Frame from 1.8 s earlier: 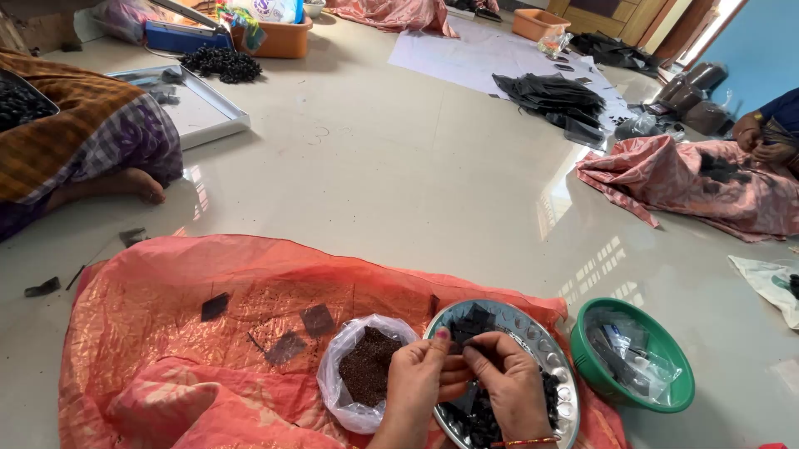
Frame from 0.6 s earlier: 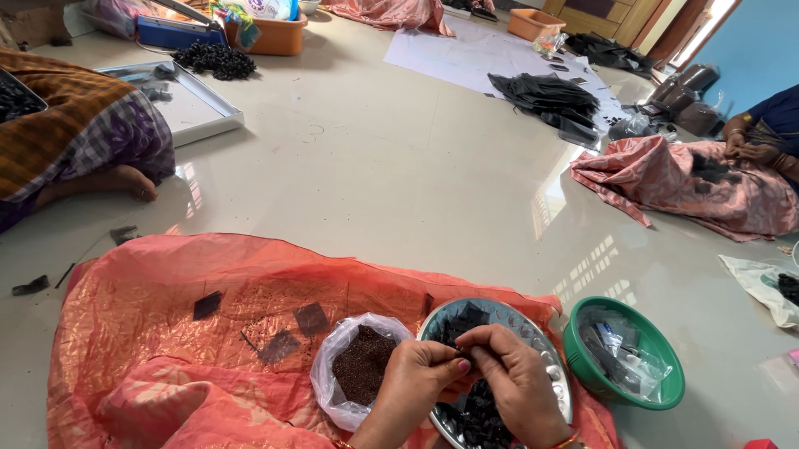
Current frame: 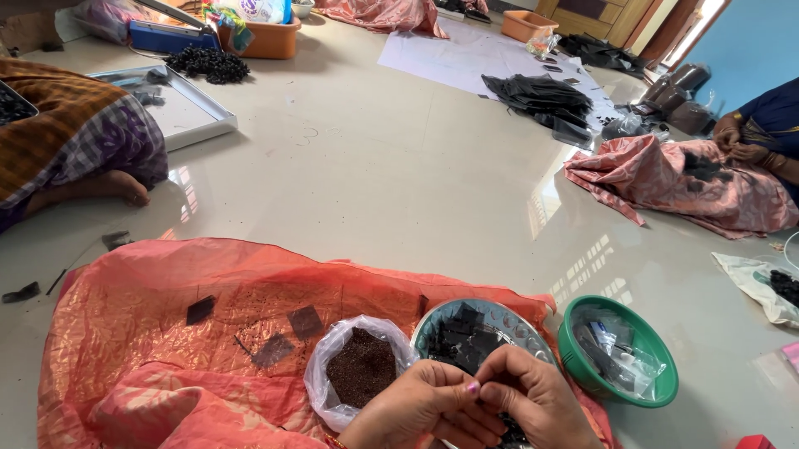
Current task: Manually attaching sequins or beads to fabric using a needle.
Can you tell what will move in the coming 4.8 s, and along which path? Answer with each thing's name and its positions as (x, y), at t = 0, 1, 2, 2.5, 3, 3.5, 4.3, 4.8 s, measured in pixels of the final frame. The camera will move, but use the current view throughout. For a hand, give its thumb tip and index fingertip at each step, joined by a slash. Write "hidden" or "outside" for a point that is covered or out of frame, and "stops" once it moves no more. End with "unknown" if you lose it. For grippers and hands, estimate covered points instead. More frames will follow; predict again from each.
small black mesh fabric square: (479, 388) (499, 399) (511, 408) (511, 410) (512, 412) (511, 412) (512, 413) (509, 404)
left hand: (478, 382)/(487, 399) (500, 397)/(489, 408) (495, 386)/(494, 411) (522, 404)/(499, 413) (508, 405)/(502, 421) (500, 393)/(503, 416) (513, 413)/(506, 419) (504, 402)/(503, 416)
right hand: (483, 390)/(484, 384) (507, 400)/(509, 403) (519, 416)/(527, 426) (512, 422)/(514, 431) (512, 417)/(514, 427) (526, 414)/(524, 442) (517, 417)/(510, 435) (505, 426)/(520, 397)

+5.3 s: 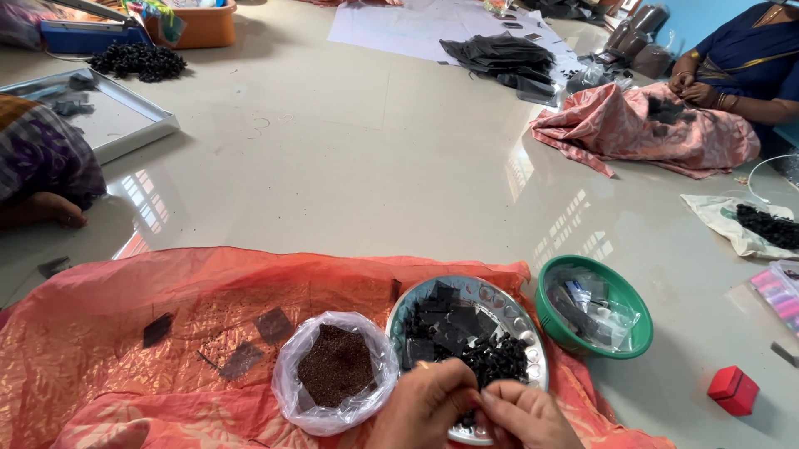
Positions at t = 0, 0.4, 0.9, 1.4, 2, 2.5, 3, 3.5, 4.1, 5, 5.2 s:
small black mesh fabric square: hidden hidden (471, 315) (469, 317) (397, 302) (402, 330) (333, 316) (350, 325) (400, 349) (410, 354) (415, 354)
left hand: (471, 394)/(465, 388) (344, 316)/(354, 313) (322, 314)/(331, 309) (331, 314)/(341, 312) (373, 310)/(390, 326) (377, 320)/(389, 320) (314, 307)/(329, 301) (333, 313)/(350, 313) (392, 335)/(408, 336) (397, 343)/(412, 341) (405, 346)/(419, 346)
right hand: (487, 393)/(481, 404) (477, 326)/(486, 326) (489, 309)/(493, 309) (488, 317)/(492, 315) (415, 307)/(410, 305) (425, 319)/(421, 322) (344, 376)/(352, 367) (380, 332)/(385, 329) (407, 347)/(402, 339) (426, 364)/(429, 357) (434, 353)/(437, 353)

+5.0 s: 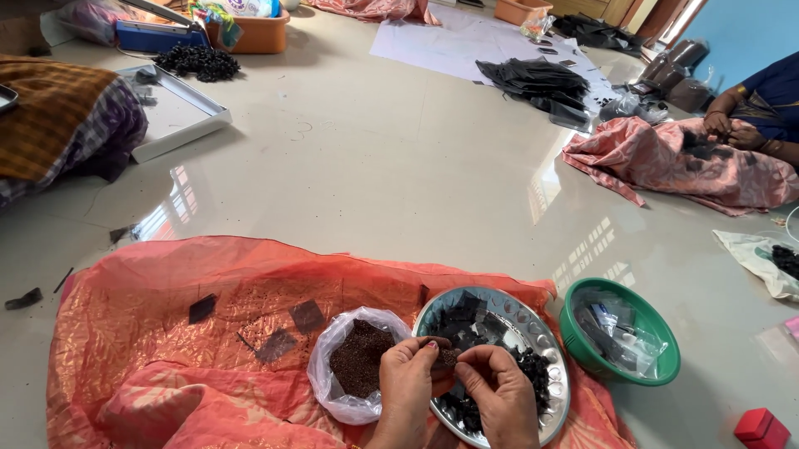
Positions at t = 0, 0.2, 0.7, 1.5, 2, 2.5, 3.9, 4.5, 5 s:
small black mesh fabric square: (444, 357) (450, 357) (452, 361) (467, 356) (468, 356) (467, 363) (487, 374) (504, 401) (514, 397)
left hand: (433, 344)/(448, 345) (440, 349)/(454, 349) (438, 344)/(453, 346) (455, 347)/(468, 350) (464, 360)/(469, 353) (466, 369)/(467, 371) (483, 369)/(490, 384) (501, 397)/(494, 402) (500, 398)/(501, 395)
right hand: (460, 368)/(462, 361) (469, 358)/(471, 358) (459, 371)/(465, 359) (476, 355)/(479, 348) (481, 362)/(484, 355) (475, 370)/(476, 358) (492, 373)/(492, 371) (519, 408)/(519, 390) (519, 401)/(510, 412)

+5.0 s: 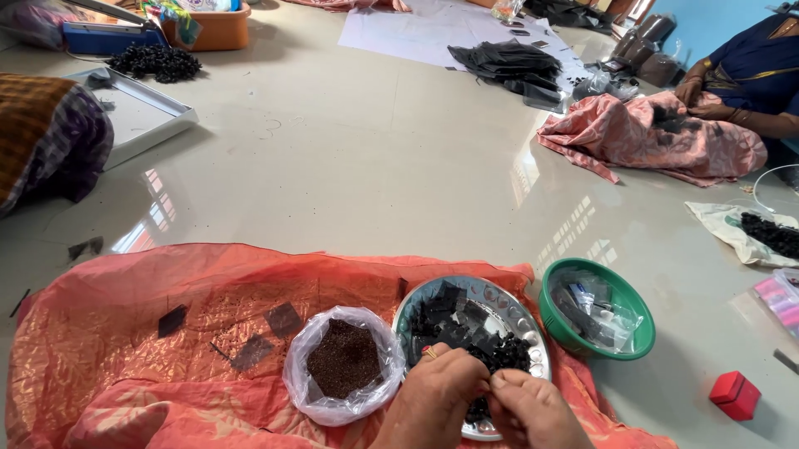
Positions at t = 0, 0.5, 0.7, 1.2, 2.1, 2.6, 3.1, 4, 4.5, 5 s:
small black mesh fabric square: (489, 383) (489, 390) (494, 390) (490, 394) (481, 397) hidden hidden hidden hidden hidden
left hand: (474, 386)/(474, 383) (489, 387)/(481, 392) (491, 390)/(481, 389) (492, 387)/(477, 396) (478, 385)/(473, 396) (405, 334)/(408, 336) (359, 311)/(368, 313) (312, 291)/(323, 290) (331, 301)/(345, 302) (337, 303)/(349, 305)
right hand: (496, 385)/(489, 397) (497, 396)/(495, 406) (503, 394)/(495, 406) (501, 396)/(497, 411) (485, 399)/(487, 405) (512, 363)/(509, 364) (487, 320)/(496, 318) (381, 318)/(381, 323) (480, 331)/(489, 324) (483, 320)/(491, 316)

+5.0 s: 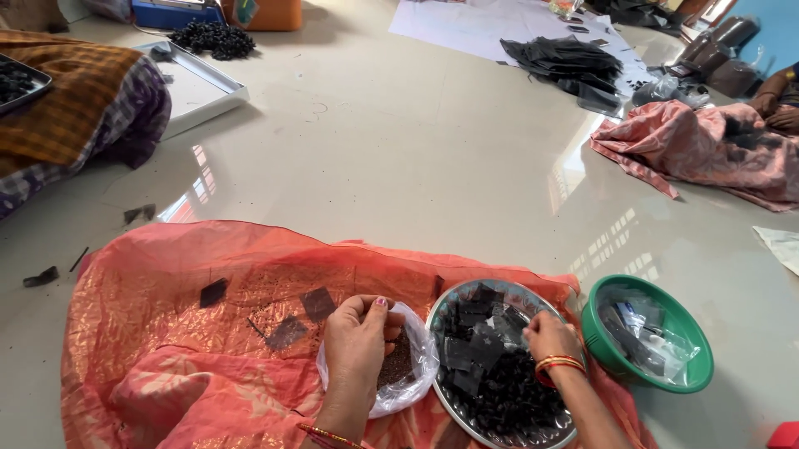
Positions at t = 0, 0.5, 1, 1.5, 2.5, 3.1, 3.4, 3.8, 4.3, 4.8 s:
small black mesh fabric square: (512, 326) (443, 320) (458, 317) (611, 321) hidden hidden hidden hidden hidden hidden
small black mesh fabric square: hidden hidden hidden hidden (521, 303) (412, 306) (400, 301) (401, 306) (436, 344) (445, 344)
left hand: (382, 301)/(393, 304) (432, 322)/(437, 332) (445, 321)/(437, 304) (440, 339)/(442, 348) (424, 323)/(431, 335) (406, 304)/(415, 303) (385, 295)/(396, 294) (382, 299)/(396, 298) (429, 326)/(441, 330) (441, 333)/(451, 336)
right hand: (522, 332)/(530, 329) (454, 309)/(449, 305) (477, 315)/(472, 313) (620, 324)/(623, 322) (522, 318)/(531, 312) (489, 337)/(491, 332) (389, 362)/(391, 353) (401, 356)/(406, 354) (442, 337)/(445, 332) (450, 345)/(456, 341)

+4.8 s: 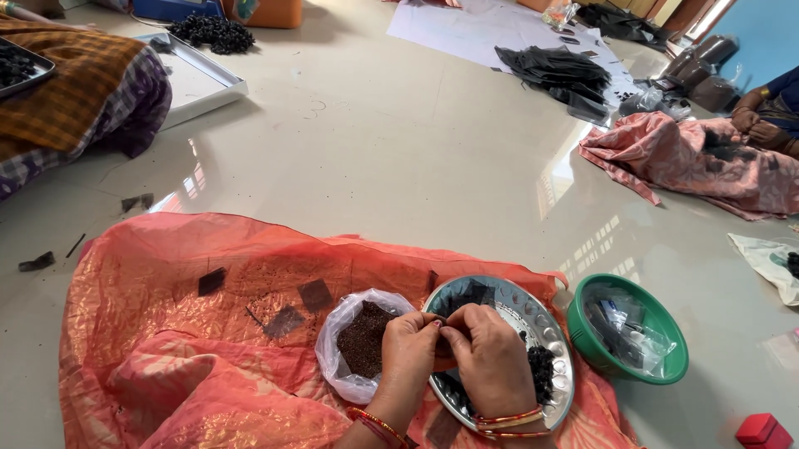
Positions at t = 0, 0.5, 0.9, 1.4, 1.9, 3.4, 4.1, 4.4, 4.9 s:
small black mesh fabric square: (442, 328) (460, 350) (465, 354) (469, 354) (484, 340) (486, 352) (484, 358) (486, 364) (484, 355)
left hand: (437, 319)/(447, 323) (448, 329)/(462, 339) (464, 339)/(470, 348) (469, 344)/(473, 351) (480, 351)/(482, 343) (486, 348)/(486, 361) (476, 348)/(468, 358) (490, 349)/(480, 355) (476, 343)/(466, 360)
right hand: (448, 327)/(453, 324) (481, 362)/(476, 345) (477, 359)/(480, 352) (476, 361)/(480, 347) (492, 348)/(493, 343) (490, 357)/(490, 357) (478, 366)/(491, 338) (485, 365)/(487, 366) (483, 363)/(492, 342)

